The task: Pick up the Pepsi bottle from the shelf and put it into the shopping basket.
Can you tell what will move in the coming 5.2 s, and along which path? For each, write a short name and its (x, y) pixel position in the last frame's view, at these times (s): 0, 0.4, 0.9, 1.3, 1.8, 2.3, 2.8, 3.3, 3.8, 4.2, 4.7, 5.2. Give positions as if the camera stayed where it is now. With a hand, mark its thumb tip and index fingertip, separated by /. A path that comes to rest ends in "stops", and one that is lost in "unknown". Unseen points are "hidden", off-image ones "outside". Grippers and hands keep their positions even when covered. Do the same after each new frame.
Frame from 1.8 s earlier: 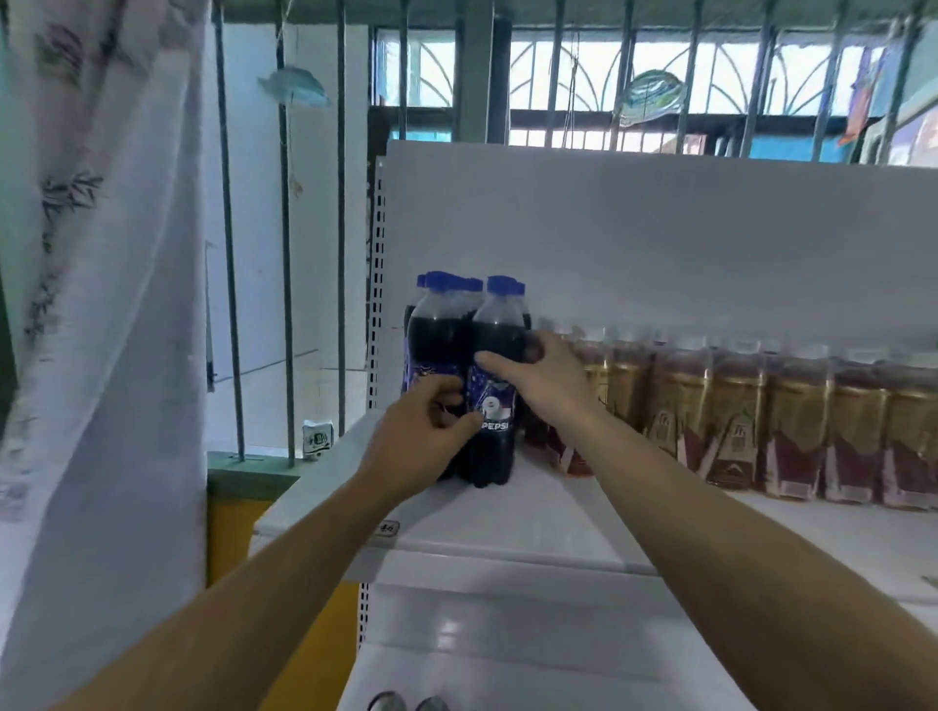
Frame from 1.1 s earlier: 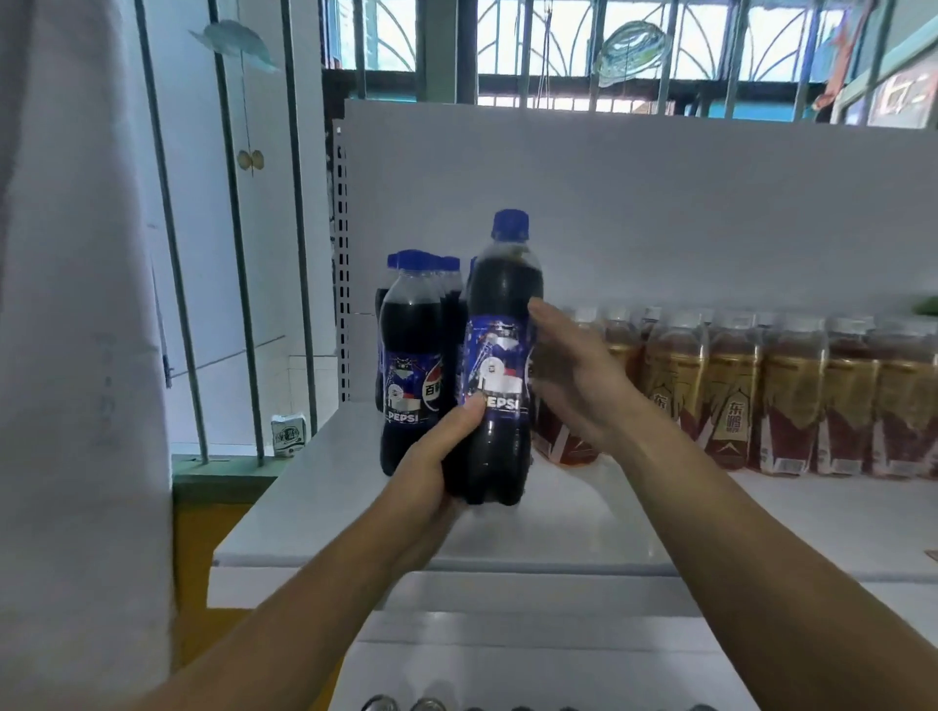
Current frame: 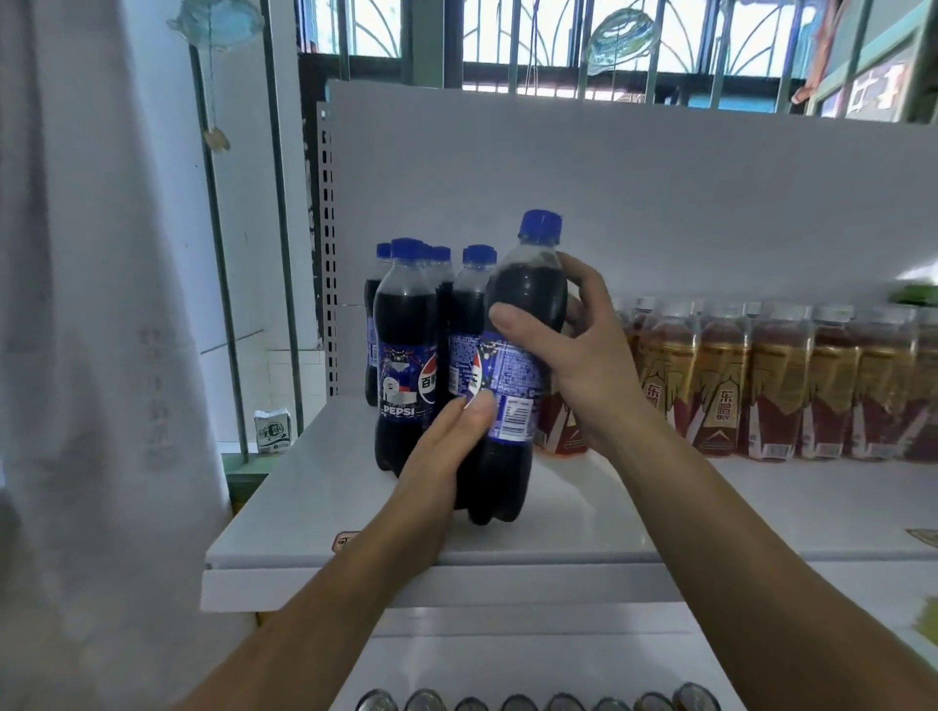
Pepsi bottle with blue cap: (516, 369) (518, 373) (519, 385) (511, 396) (512, 419) (493, 420) (530, 396) (522, 375) (508, 380) (495, 373) (374, 360) (317, 349)
left hand: (493, 395)/(502, 382) (506, 407)/(516, 387) (498, 386)/(531, 398) (479, 386)/(534, 419) (486, 380)/(538, 421) (472, 390)/(539, 430) (499, 375)/(570, 374) (515, 463)/(501, 388) (503, 440)/(477, 378) (394, 391)/(400, 379) (391, 374)/(354, 354) (392, 363)/(386, 362)
right hand: (497, 319)/(540, 256) (490, 316)/(541, 248) (510, 309)/(520, 283) (493, 327)/(512, 294) (510, 331)/(504, 302) (493, 340)/(501, 305) (531, 312)/(490, 352) (530, 417)/(535, 286) (484, 355)/(503, 300) (473, 391)/(498, 336) (469, 429)/(500, 385) (475, 443)/(486, 414)

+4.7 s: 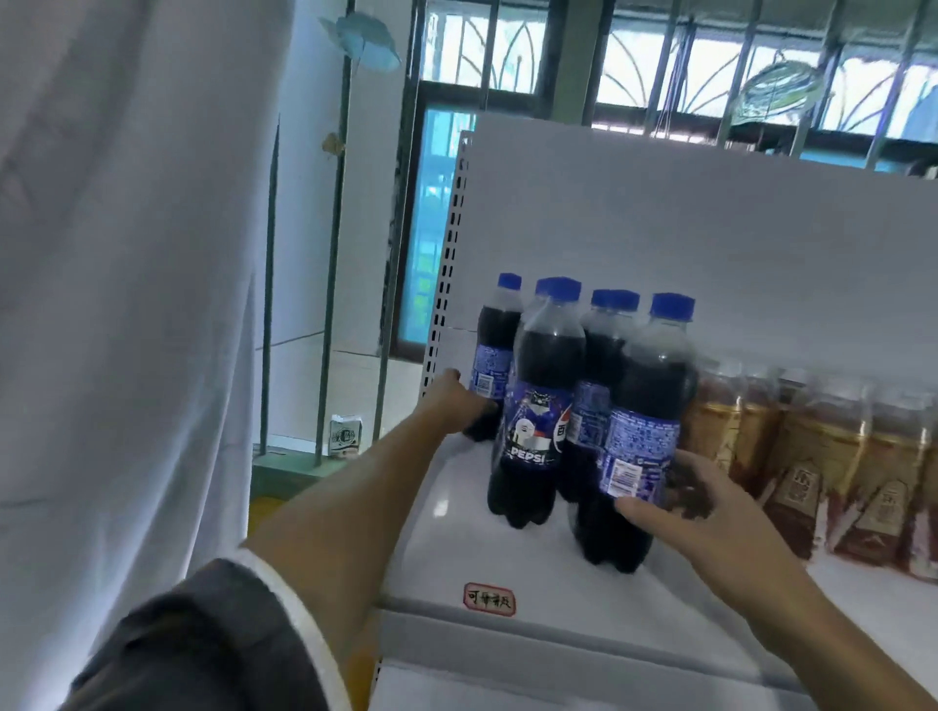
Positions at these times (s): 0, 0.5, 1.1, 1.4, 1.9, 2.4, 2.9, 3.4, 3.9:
Pepsi bottle with blue cap: (642, 437) (567, 412) (769, 463) stops
Pepsi bottle with blue cap: (494, 359) (481, 358) (471, 346) (655, 448) (739, 556) (690, 568) (701, 601) (757, 612) outside
left hand: (499, 408)/(459, 380) (499, 396)/(490, 393) (485, 417)/(463, 368) (634, 524)/(620, 472) (739, 636)/(713, 568) (615, 562)/(721, 602) (613, 595)/(712, 631) (654, 562)/(764, 627) outside/(910, 676)
right hand: (616, 493)/(644, 447) (612, 508)/(633, 480) (667, 480)/(694, 443) (720, 384)/(662, 340) (727, 422)/(687, 375) (741, 426)/(665, 392) (712, 440)/(663, 402) (778, 451)/(689, 448) outside/(863, 474)

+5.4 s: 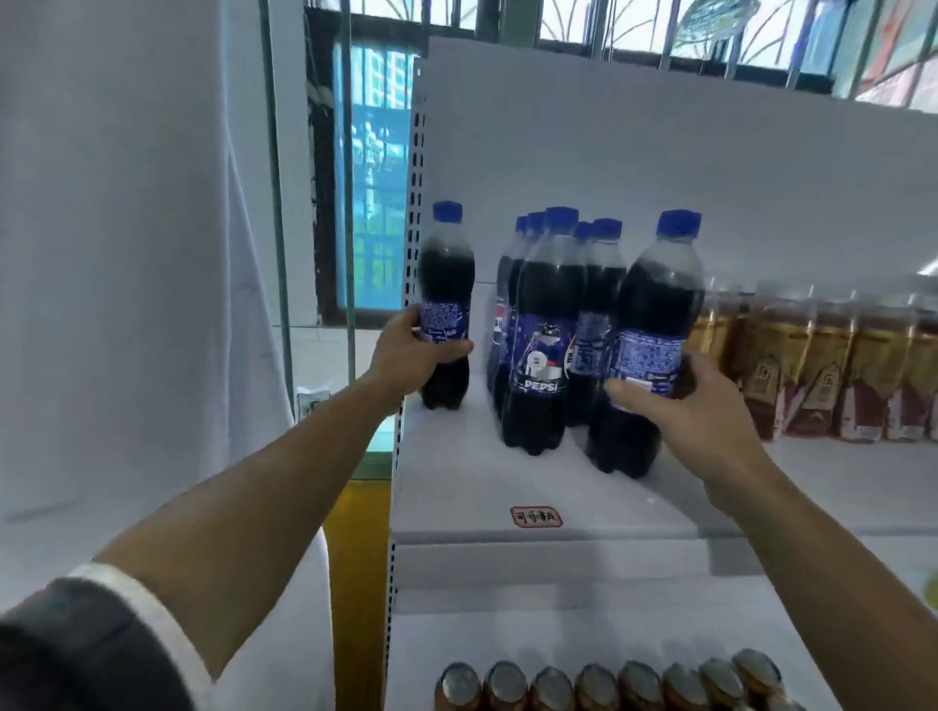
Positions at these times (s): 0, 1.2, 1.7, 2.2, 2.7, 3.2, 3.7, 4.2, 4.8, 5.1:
Pepsi bottle with blue cap: (651, 347) (564, 360) (545, 347) (460, 316) (465, 308) stops
Pepsi bottle with blue cap: (446, 308) (452, 299) (482, 246) (482, 246) (482, 246) (482, 246) hidden hidden hidden hidden
Pepsi bottle with blue cap: (545, 334) (545, 334) (545, 334) (545, 334) (545, 334) (545, 334) (544, 329) (644, 297) (643, 325) (635, 331)
left hand: (469, 350)/(446, 322) (464, 340)/(434, 306) (561, 406)/(529, 348) (476, 357)/(450, 321) (474, 347)/(451, 317) (517, 343)/(501, 326) (578, 394)/(551, 361) (666, 381)/(625, 345) (647, 374)/(612, 362) (645, 364)/(623, 372)
right hand: (605, 381)/(646, 343) (522, 436)/(560, 374) (513, 429)/(551, 375) (547, 393)/(568, 357) (541, 413)/(557, 376) (542, 416)/(552, 382) (571, 412)/(564, 388) (721, 294)/(605, 288) (697, 278)/(639, 270) (691, 276)/(637, 265)

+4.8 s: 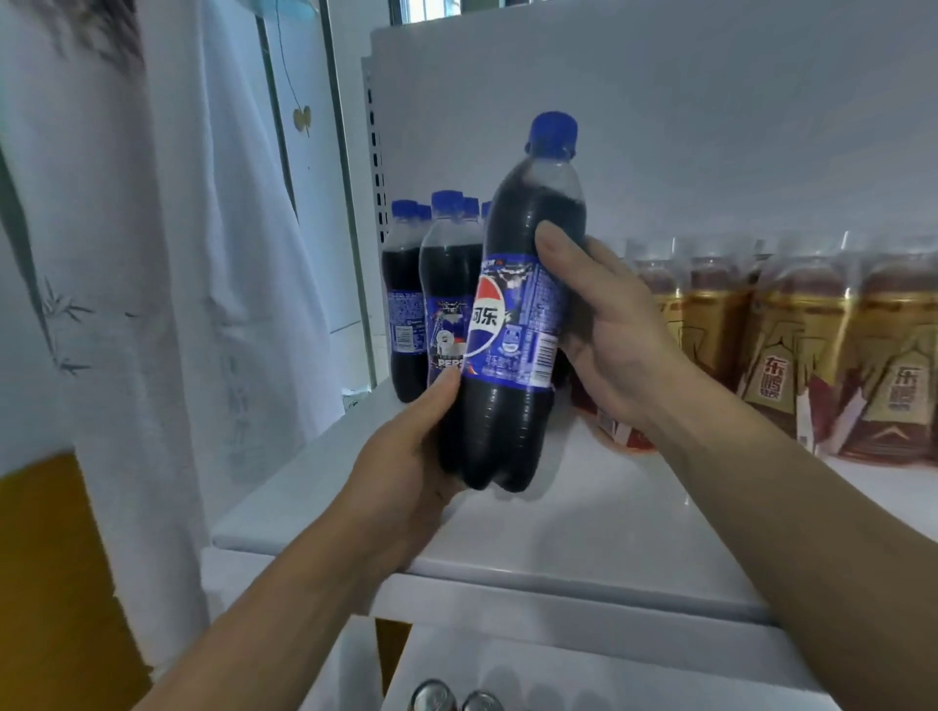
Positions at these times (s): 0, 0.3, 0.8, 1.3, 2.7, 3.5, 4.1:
Pepsi bottle with blue cap: (520, 308) (509, 317) (524, 329) (515, 328) (476, 335) (403, 334) (442, 338)
left hand: (471, 369)/(490, 357) (460, 357)/(502, 368) (465, 367)/(510, 369) (498, 381)/(504, 362) (238, 317)/(394, 378) (395, 436)/(344, 336) (277, 386)/(407, 368)
right hand: (530, 240)/(520, 240) (535, 238)/(519, 234) (523, 233)/(529, 220) (510, 262)/(535, 216) (402, 223)/(358, 299) (250, 438)/(92, 166) (380, 207)/(405, 225)

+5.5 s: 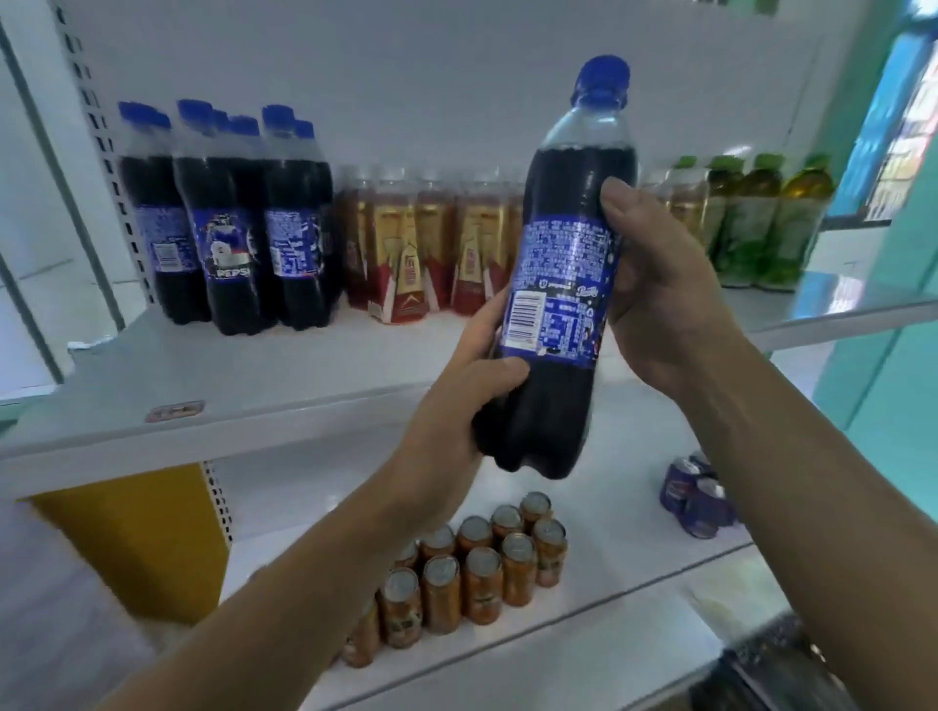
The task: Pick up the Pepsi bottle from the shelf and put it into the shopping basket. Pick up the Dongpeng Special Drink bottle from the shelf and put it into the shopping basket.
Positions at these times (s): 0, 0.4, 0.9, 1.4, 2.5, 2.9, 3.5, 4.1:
Pepsi bottle with blue cap: (566, 276) outside outside outside outside (907, 687) hidden hidden
left hand: (539, 386)/(532, 295) outside outside outside/(936, 566) outside (881, 683)/(865, 682) outside/(901, 524) (547, 384)/(511, 374)
right hand: (577, 189)/(548, 195) outside outside outside outside (887, 704)/(889, 702) (849, 493)/(830, 483) (512, 280)/(493, 259)

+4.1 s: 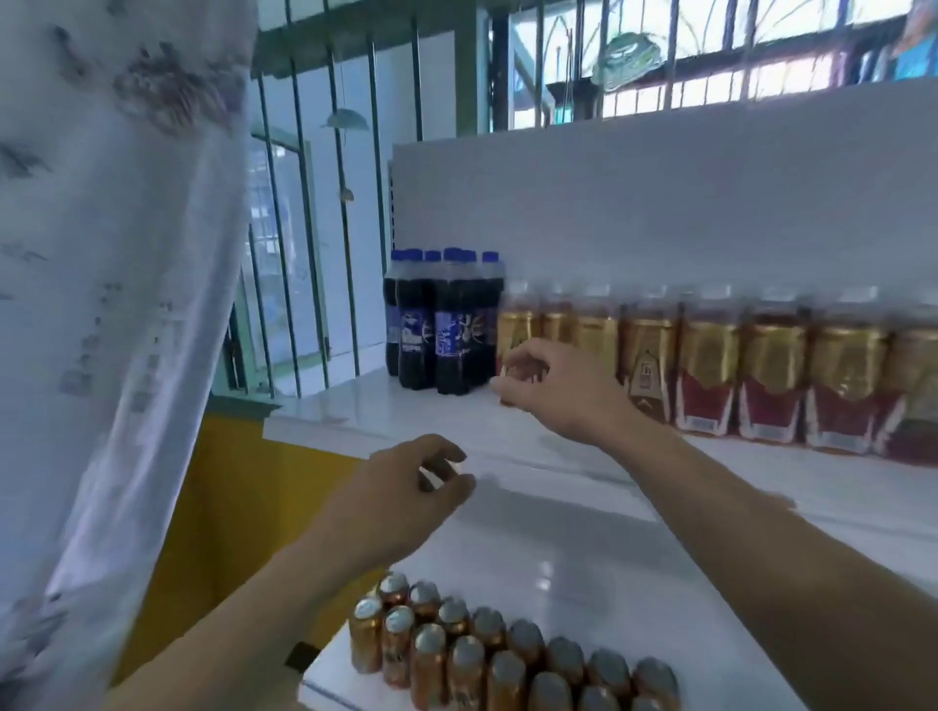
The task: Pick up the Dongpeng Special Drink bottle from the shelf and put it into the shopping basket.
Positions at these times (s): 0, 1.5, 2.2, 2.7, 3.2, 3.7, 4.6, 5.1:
Pepsi bottle with blue cap: (415, 323) (369, 306) (387, 285) (383, 297) (382, 297) (364, 294) (332, 300) (292, 284)
left hand: (478, 464)/(472, 450) (393, 339)/(421, 327) (381, 323)/(412, 313) (383, 323)/(405, 328) (380, 310)/(413, 326) (377, 307)/(413, 317) unknown
right hand: (488, 375)/(499, 358) (378, 280)/(404, 265) (418, 246)/(453, 237) (429, 250)/(435, 251) (416, 252)/(436, 249) (380, 271)/(416, 236) (360, 250)/(354, 271) (325, 263)/(357, 230)

